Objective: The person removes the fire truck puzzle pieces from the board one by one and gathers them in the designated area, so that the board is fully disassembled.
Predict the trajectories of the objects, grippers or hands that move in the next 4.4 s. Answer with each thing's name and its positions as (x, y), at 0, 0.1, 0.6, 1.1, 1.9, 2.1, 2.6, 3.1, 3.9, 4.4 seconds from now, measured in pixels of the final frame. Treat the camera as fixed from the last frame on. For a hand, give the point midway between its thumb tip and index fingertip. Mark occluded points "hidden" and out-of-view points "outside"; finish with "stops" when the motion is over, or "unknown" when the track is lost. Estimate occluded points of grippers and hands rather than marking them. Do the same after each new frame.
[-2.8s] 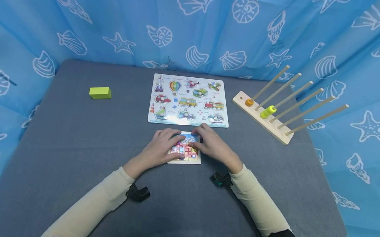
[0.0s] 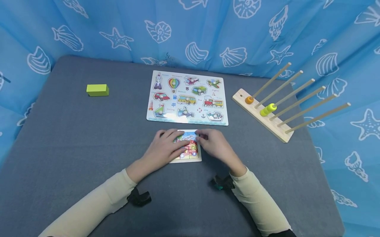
blue sky and ladder corner puzzle piece: (192, 136) (192, 136) (192, 136) (192, 135) (192, 136) (192, 136) (192, 136) (213, 135) (235, 139) (236, 139)
right hand: (199, 136) (199, 135) (200, 141) (204, 135) (198, 134) (198, 134) (198, 134) (219, 132) (243, 136) (242, 139)

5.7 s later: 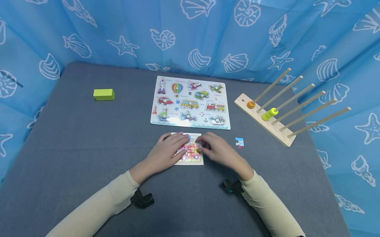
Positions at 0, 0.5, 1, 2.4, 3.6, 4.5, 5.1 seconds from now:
blue and green puzzle piece: (189, 138) (189, 138) (189, 138) (186, 137) (194, 135) (224, 142) (225, 143)
right hand: (201, 146) (198, 143) (195, 141) (192, 136) (201, 132) (232, 141) (237, 136)

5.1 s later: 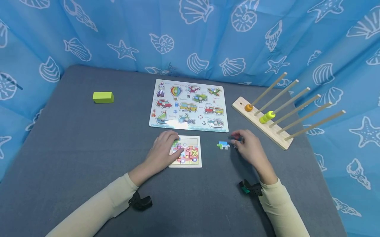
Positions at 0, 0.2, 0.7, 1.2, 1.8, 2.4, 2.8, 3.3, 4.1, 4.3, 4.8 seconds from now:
red puzzle piece with yellow hose: (194, 152) (194, 152) (194, 152) (194, 152) (194, 152) (194, 152) (188, 151) stops
right hand: (234, 138) (229, 143) (227, 143) (215, 144) (196, 154) (191, 151) (192, 149) (192, 148) (188, 147) stops

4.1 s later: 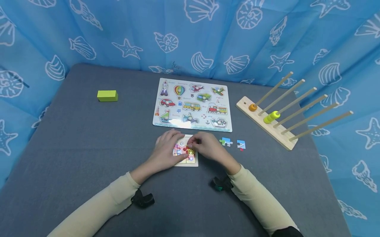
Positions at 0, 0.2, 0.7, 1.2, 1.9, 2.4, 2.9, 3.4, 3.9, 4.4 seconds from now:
red puzzle piece with yellow hose: (190, 151) (190, 151) (190, 150) (205, 146) (244, 157) stops
left hand: (190, 144) (190, 145) (190, 145) (190, 145) (190, 146) (191, 147) (191, 147) (189, 150) stops
right hand: (192, 146) (192, 146) (192, 146) (208, 143) (249, 153) (249, 154) (249, 157) (245, 158) (204, 156) (198, 157)

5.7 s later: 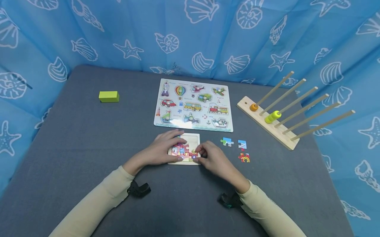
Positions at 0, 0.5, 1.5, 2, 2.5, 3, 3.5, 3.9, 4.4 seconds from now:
red and yellow wheel corner puzzle piece: (194, 157) (194, 156) (193, 156) (198, 157) (239, 167) (249, 172) (249, 172) (248, 173) hidden
right hand: (199, 156) (199, 156) (199, 154) (203, 154) (244, 163) (252, 169) (252, 170) (252, 172) (229, 162)

